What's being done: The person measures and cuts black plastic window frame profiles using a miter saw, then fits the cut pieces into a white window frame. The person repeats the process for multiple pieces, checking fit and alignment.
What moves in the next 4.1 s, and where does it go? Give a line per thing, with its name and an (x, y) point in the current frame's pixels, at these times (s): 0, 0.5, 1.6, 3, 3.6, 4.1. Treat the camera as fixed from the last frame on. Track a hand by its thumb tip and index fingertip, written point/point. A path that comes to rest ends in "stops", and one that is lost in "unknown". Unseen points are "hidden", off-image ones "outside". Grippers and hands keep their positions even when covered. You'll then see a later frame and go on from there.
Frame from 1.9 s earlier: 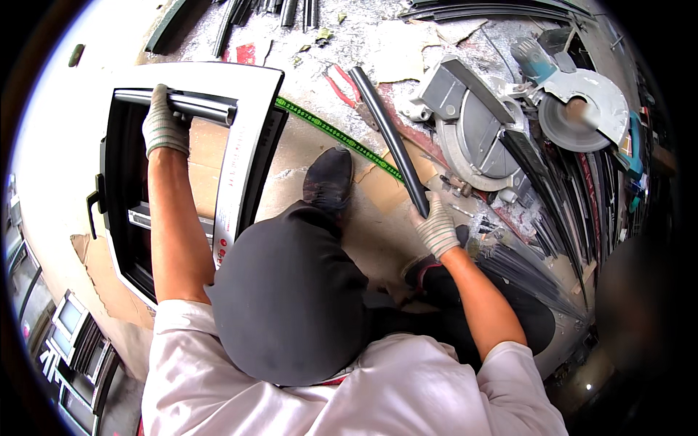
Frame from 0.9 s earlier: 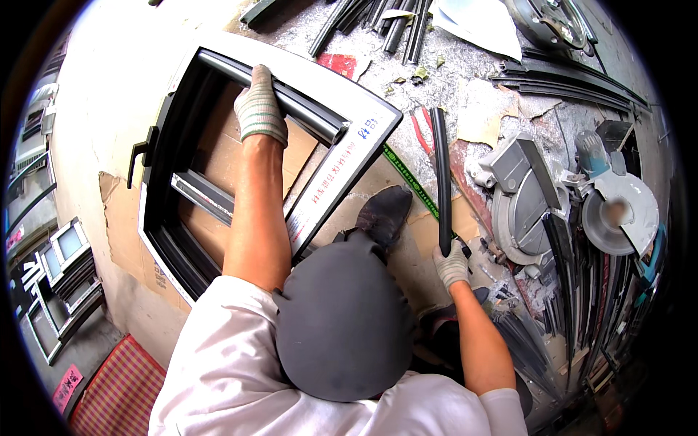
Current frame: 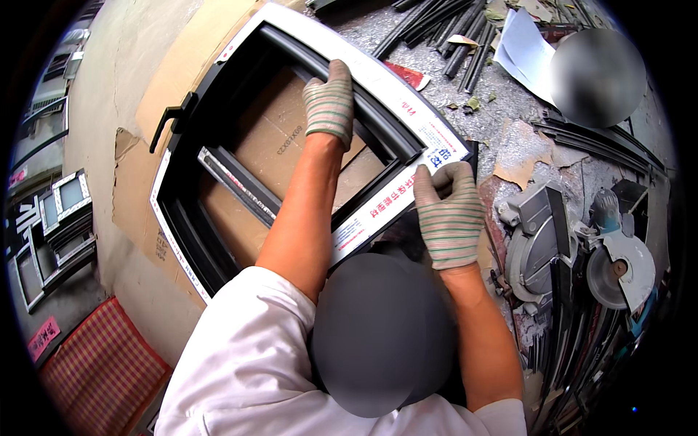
black plastic profile strip: (351, 93) (348, 101) (324, 105) (321, 100) (505, 112) (555, 189)
left hand: (339, 58)/(344, 82) (349, 74)/(349, 89) (316, 95)/(345, 108) (306, 73)/(329, 92) (538, 122)/(523, 157) (564, 248)/(572, 227)
right hand: (420, 172)/(436, 183) (419, 170)/(433, 178) (420, 173)/(435, 180) (410, 191)/(427, 184) (578, 259)/(568, 221) (568, 290)/(544, 282)

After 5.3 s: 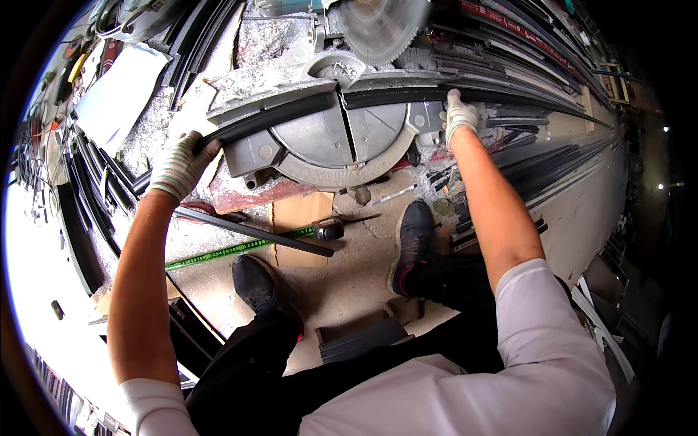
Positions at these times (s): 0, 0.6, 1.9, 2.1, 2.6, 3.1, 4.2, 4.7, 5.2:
black plastic profile strip: (238, 129) (243, 121) (245, 117) (237, 120) (242, 119) (245, 118) stops
miter saw with blue handle: (376, 16) (376, 16) (425, 37) (408, 79) (400, 99) (400, 102) (408, 96) stops
left hand: (218, 146)/(202, 149) (225, 133)/(219, 129) (231, 128)/(220, 127) (225, 133)/(212, 132) (229, 130)/(216, 126) stops
right hand: (449, 86)/(448, 100) (461, 89)/(463, 97) outside (510, 49)/(515, 32) (493, 126)/(523, 95) (491, 131)/(522, 98) (505, 107)/(528, 76) (507, 107)/(530, 77) (508, 101)/(531, 69)

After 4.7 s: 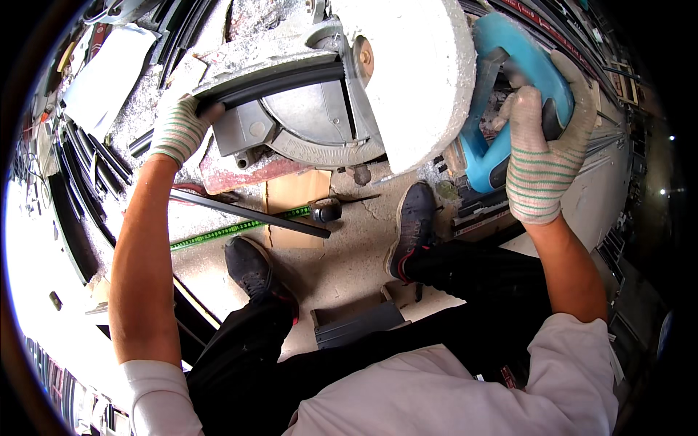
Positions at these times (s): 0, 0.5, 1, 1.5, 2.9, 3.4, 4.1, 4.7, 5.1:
right hand: (523, 89)/(548, 59) (525, 82)/(550, 51) (526, 84)/(551, 51) (532, 70)/(562, 41) (517, 94)/(546, 63) (516, 95)/(547, 65) (513, 96)/(546, 67) (505, 106)/(540, 76) (501, 113)/(540, 82)

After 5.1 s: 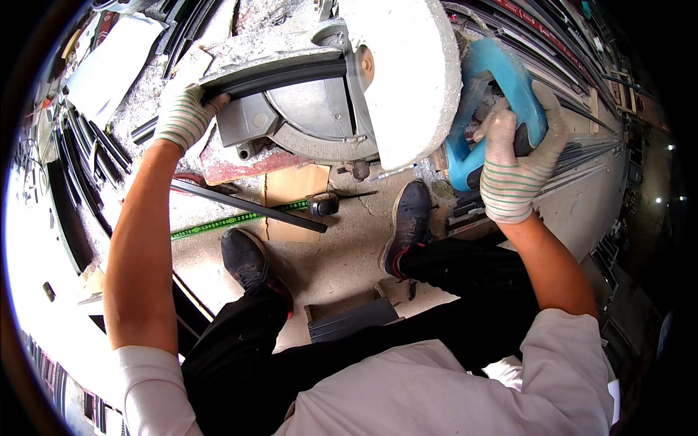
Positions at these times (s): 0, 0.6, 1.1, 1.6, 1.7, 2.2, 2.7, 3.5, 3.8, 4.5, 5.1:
black plastic profile strip: (234, 86) (235, 86) (235, 86) (237, 85) (234, 88) (193, 123) (152, 198) (198, 323) (136, 332) (39, 263) (56, 296)
miter saw with blue handle: (404, 75) (400, 79) (397, 82) (401, 79) (405, 69) outside outside stops
left hand: (224, 96)/(210, 99) (223, 96)/(209, 99) (219, 98)/(209, 94) (220, 99)/(213, 94) (216, 100)/(210, 93) (185, 133)/(167, 137) (126, 234)/(106, 226) (191, 328)/(157, 312) (150, 339)/(99, 327) (48, 275)/(78, 247) (45, 295)/(61, 276)
right hand: (498, 111)/(536, 83) (491, 122)/(525, 94) (481, 131)/(524, 103) (486, 128)/(525, 98) (503, 105)/(534, 75) unknown

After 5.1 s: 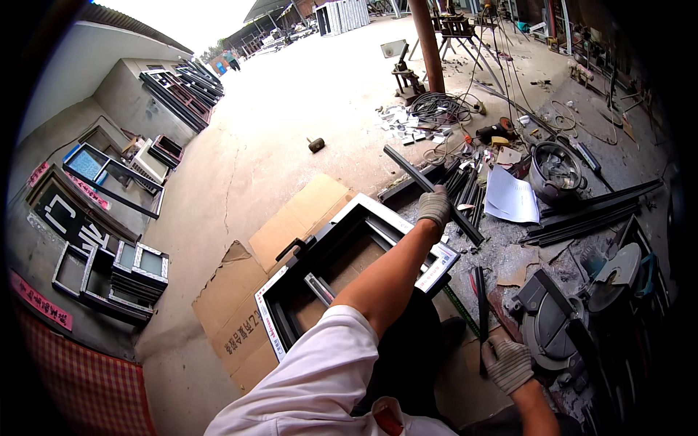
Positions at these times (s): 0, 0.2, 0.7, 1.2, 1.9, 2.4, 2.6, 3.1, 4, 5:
right hand: (487, 346)/(493, 344) (481, 347)/(487, 345) (483, 354)/(489, 352) (482, 356)/(489, 354) (478, 358)/(487, 357) stops

